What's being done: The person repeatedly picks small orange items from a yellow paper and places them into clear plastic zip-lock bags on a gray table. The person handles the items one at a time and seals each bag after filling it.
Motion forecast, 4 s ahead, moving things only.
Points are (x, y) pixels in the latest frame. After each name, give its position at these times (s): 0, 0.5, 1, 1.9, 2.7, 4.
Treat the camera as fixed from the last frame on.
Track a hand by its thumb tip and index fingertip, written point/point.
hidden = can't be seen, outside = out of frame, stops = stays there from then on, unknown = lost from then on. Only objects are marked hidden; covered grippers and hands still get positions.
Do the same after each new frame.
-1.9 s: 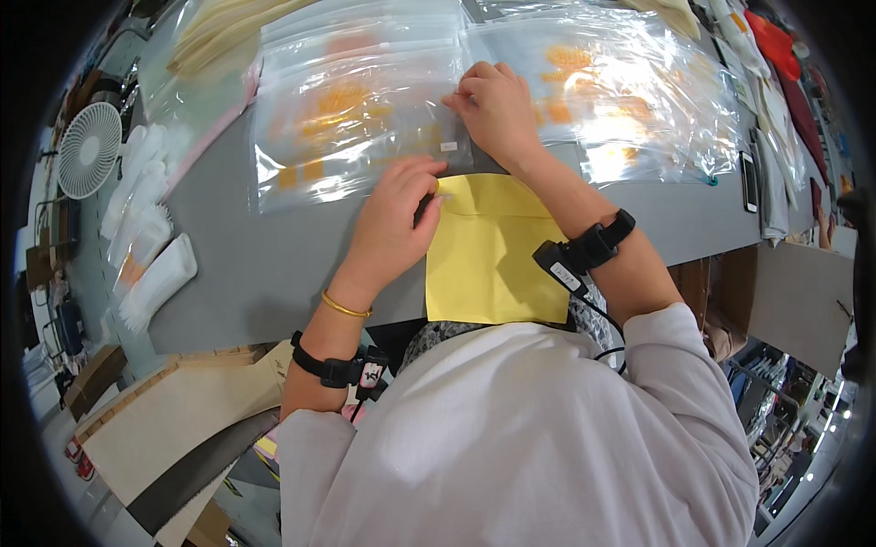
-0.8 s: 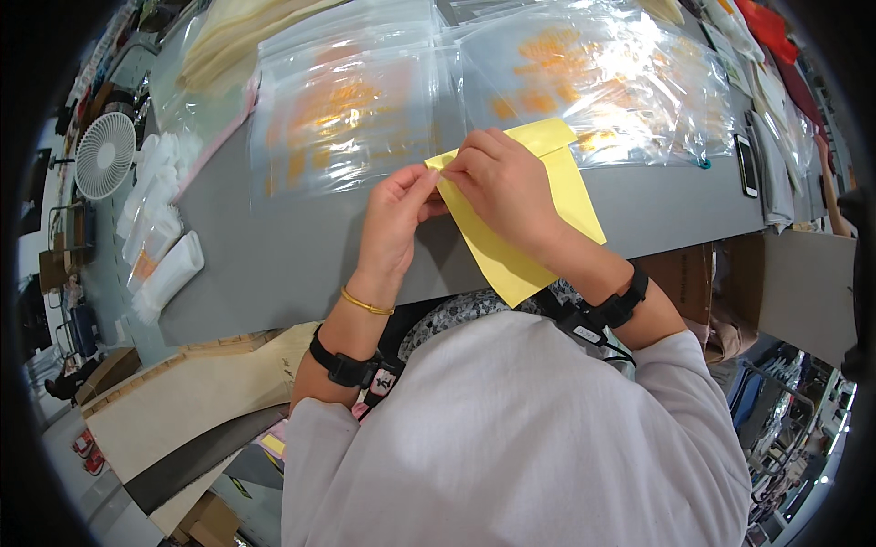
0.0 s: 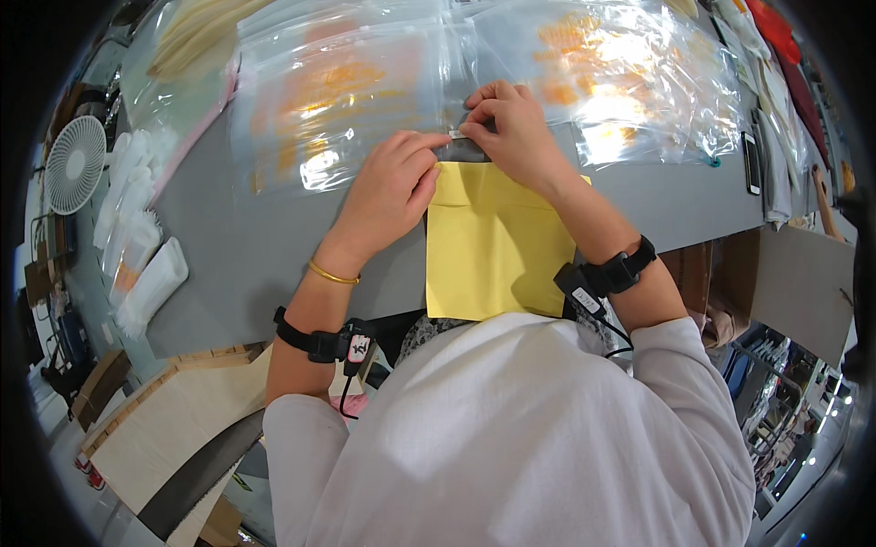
yellow sticker sheet: (500, 241) (500, 241) (481, 231) (490, 254) (475, 261) (371, 277)
clear zip bag with orange print: (356, 123) (356, 123) (584, 67) (574, 72) (574, 72) (568, 56)
left hand: (432, 170)/(427, 171) (436, 178)/(428, 178) (389, 170)/(399, 176) (427, 212)/(434, 171) (422, 267)/(440, 229) (348, 235)/(344, 233)
right hand: (468, 129)/(475, 130) (476, 123)/(490, 118) (523, 13)/(530, 15) (514, 203)/(502, 184) (508, 225)/(518, 195) (437, 159)/(412, 109)

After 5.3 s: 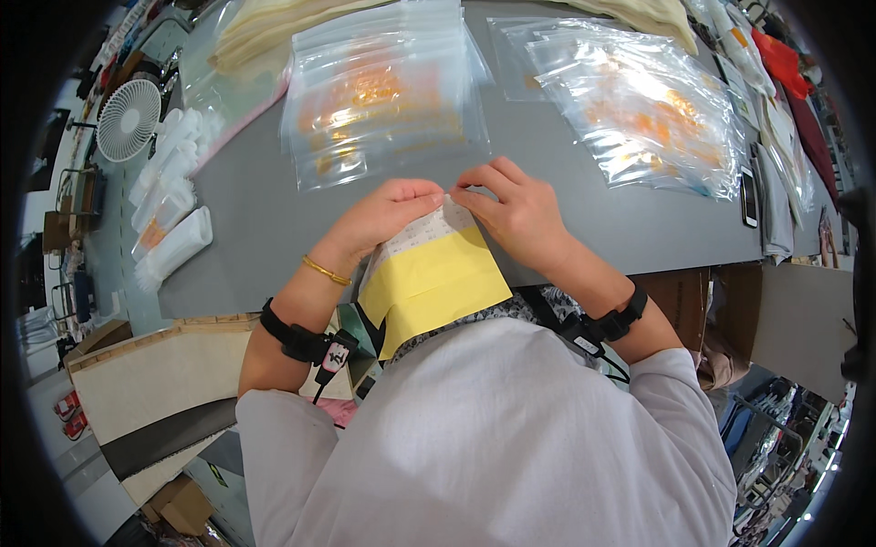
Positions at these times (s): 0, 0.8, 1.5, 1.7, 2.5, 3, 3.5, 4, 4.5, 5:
yellow sticker sheet: (430, 273) (427, 278) (418, 238) (418, 238) (418, 238) (434, 232) (461, 226) (450, 239) (442, 245) (441, 261)
clear zip bag with orange print: (387, 126) (387, 126) (387, 126) (387, 126) (387, 126) (532, 105) (616, 97) hidden hidden hidden
left hand: (441, 197)/(451, 209) (446, 209)/(454, 222) (449, 190)/(446, 185) (449, 192)/(447, 187) (454, 191)/(454, 188) (440, 166)/(443, 183) (447, 164)/(453, 176) (426, 202)/(431, 181) (458, 233)/(459, 178) (433, 219)/(433, 219)
right hand: (476, 206)/(457, 195) (471, 216)/(463, 207) (478, 126)/(483, 129) (473, 134)/(479, 136) (481, 113)/(499, 109) (607, 56)/(613, 54) (492, 185)/(497, 163) (489, 192)/(495, 182) (470, 215)/(486, 163) (492, 236)/(468, 193)

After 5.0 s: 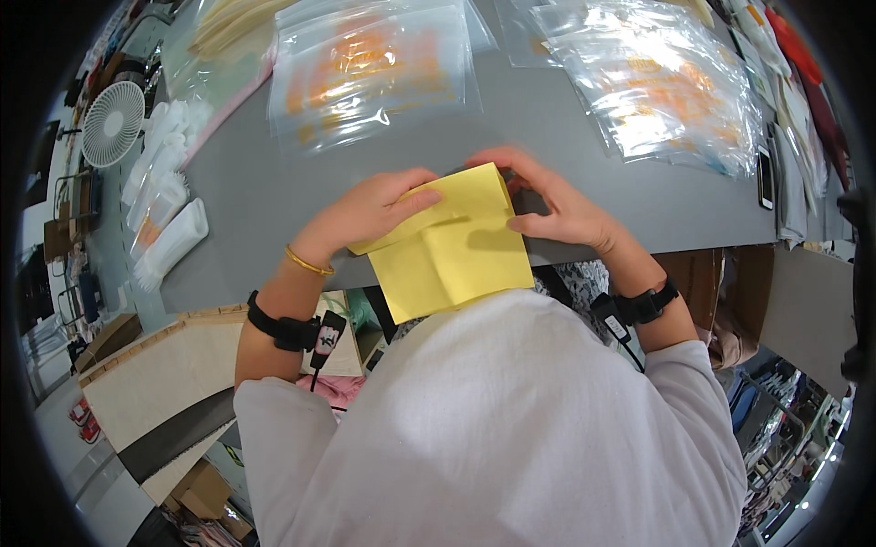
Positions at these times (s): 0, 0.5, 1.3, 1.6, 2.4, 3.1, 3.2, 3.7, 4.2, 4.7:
yellow sticker sheet: (446, 241) (454, 247) (446, 260) (445, 253) (451, 244) (440, 237) (432, 245) (434, 260) (408, 209) (408, 209)
left hand: (436, 196)/(436, 194) (442, 199)/(453, 213) (444, 224)/(451, 217) (437, 218)/(429, 222) (422, 222)/(422, 214) (453, 189)/(453, 178) (449, 182)/(458, 185) (451, 179)/(467, 194) (435, 142)/(435, 137) (438, 147)/(438, 141)
right hand: (499, 213)/(473, 167) (472, 194)/(457, 192) (484, 217)/(456, 199) (508, 183)/(479, 156) (474, 200)/(471, 189) (459, 173)/(455, 163) (471, 172)/(463, 157) (485, 192)/(466, 180) (465, 83)/(473, 83) (469, 94)/(473, 91)

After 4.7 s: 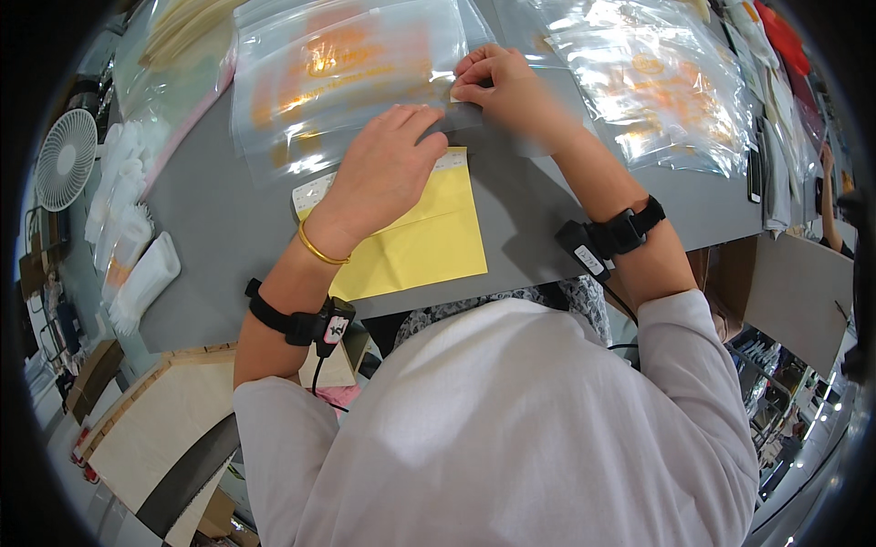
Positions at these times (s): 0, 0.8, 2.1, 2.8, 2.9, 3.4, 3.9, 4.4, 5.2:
yellow sticker sheet: (408, 227) (408, 227) (430, 275) (417, 239) (398, 216) (398, 216) (398, 216) (413, 206) (433, 255)
clear zip bag with orange print: (353, 104) (409, 85) (605, 59) (605, 59) (605, 59) (605, 59) (605, 59) hidden hidden
clear zip bag with orange print: hidden hidden (345, 78) (345, 78) (345, 78) (345, 78) (357, 67) (625, 65) (610, 62)
small white sticker: (456, 97) (500, 79) hidden hidden hidden hidden hidden hidden hidden
small white sticker: hidden hidden hidden (454, 117) (447, 86) (437, 91) (463, 83) hidden hidden
left hand: (430, 156)/(429, 149) (431, 172)/(428, 167) (435, 173)/(446, 181) (421, 158)/(419, 163) (412, 146)/(410, 144) (418, 145)/(420, 136) (424, 154)/(425, 149) (424, 135)/(417, 140) (446, 166)/(457, 166)
right hand: (457, 91)/(461, 88) (511, 47)/(515, 50) (459, 182)/(455, 173) (464, 121)/(467, 118) (456, 85)/(461, 85) (443, 86)/(455, 83) (470, 47)/(478, 48) (581, 59)/(592, 37) (463, 165)/(459, 149)

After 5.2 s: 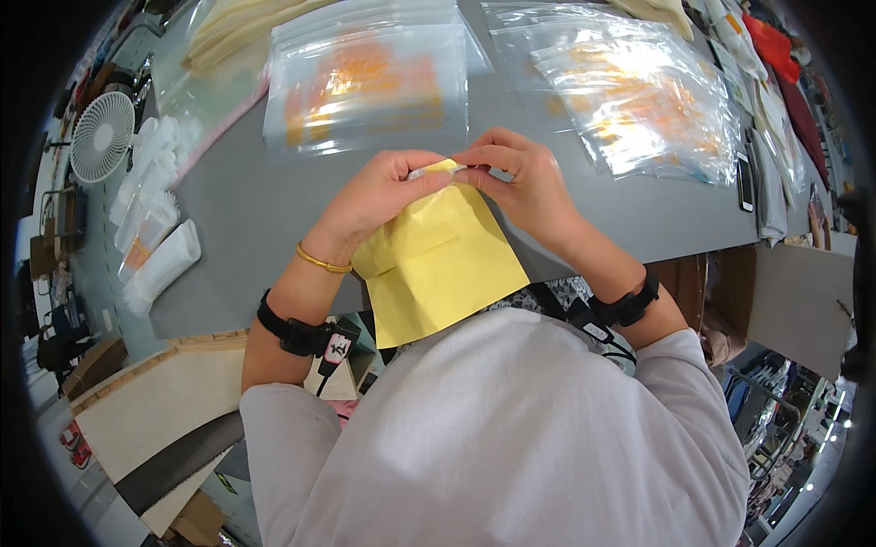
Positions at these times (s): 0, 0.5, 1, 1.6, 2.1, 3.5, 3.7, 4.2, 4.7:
yellow sticker sheet: (435, 254) (438, 255) (392, 214) (396, 220) (396, 220) (443, 253) (445, 248) (432, 261) (409, 245)
clear zip bag with orange print: (365, 96) (365, 96) (365, 96) (365, 96) (385, 98) (576, 95) stops
left hand: (449, 175)/(460, 178) (445, 162)/(453, 182) (433, 163)/(418, 162) (443, 163)/(434, 157) (445, 178)/(436, 173) (449, 209)/(455, 204) (454, 211)/(466, 200) (453, 215)/(461, 212) (430, 180)/(420, 177)
right hand: (464, 175)/(461, 162) (465, 169)/(469, 162) (466, 120)/(471, 119) (456, 119)/(469, 115) (462, 88)/(479, 93) (479, 192)/(480, 182) (486, 202)/(481, 178) (475, 204)/(471, 191) (485, 133)/(488, 130)

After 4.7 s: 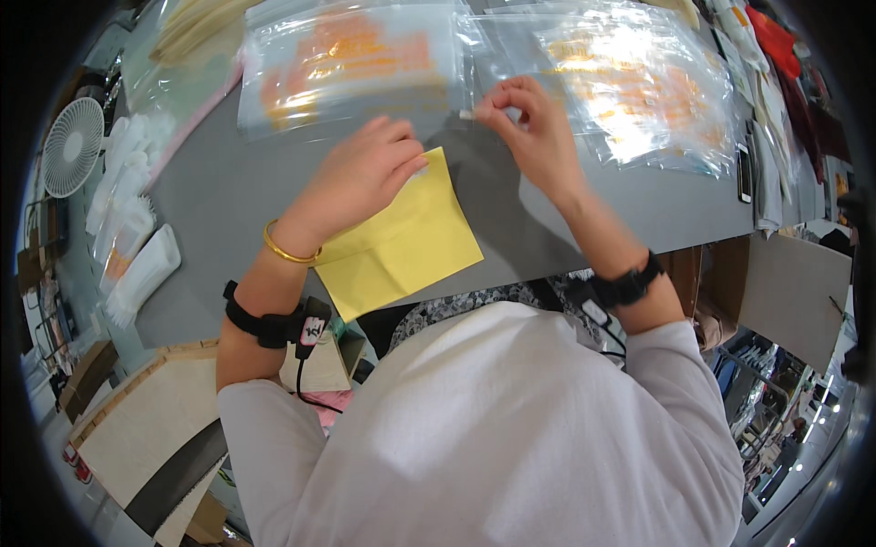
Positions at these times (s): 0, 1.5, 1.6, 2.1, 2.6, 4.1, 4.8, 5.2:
yellow sticker sheet: (397, 238) (437, 233) (447, 231) (435, 241) (417, 217) (449, 235) (433, 239) (430, 242)
clear zip bag with orange print: (350, 74) (577, 86) (583, 78) (583, 78) (583, 78) hidden hidden hidden
small white sticker: hidden hidden hidden (460, 176) (444, 87) hidden hidden hidden
left hand: (418, 167)/(406, 164) (455, 170)/(439, 178) (462, 171)/(449, 178) (460, 185)/(457, 189) (426, 147)/(418, 138) (463, 181)/(462, 173) (427, 140)/(440, 163) (425, 138)/(439, 157)
right hand: (478, 117)/(481, 112) (591, 75)/(599, 60) (511, 148)/(512, 133) (472, 179)/(479, 173) (453, 85)/(461, 88) (479, 170)/(483, 154) (452, 169)/(457, 159) (441, 161)/(453, 151)

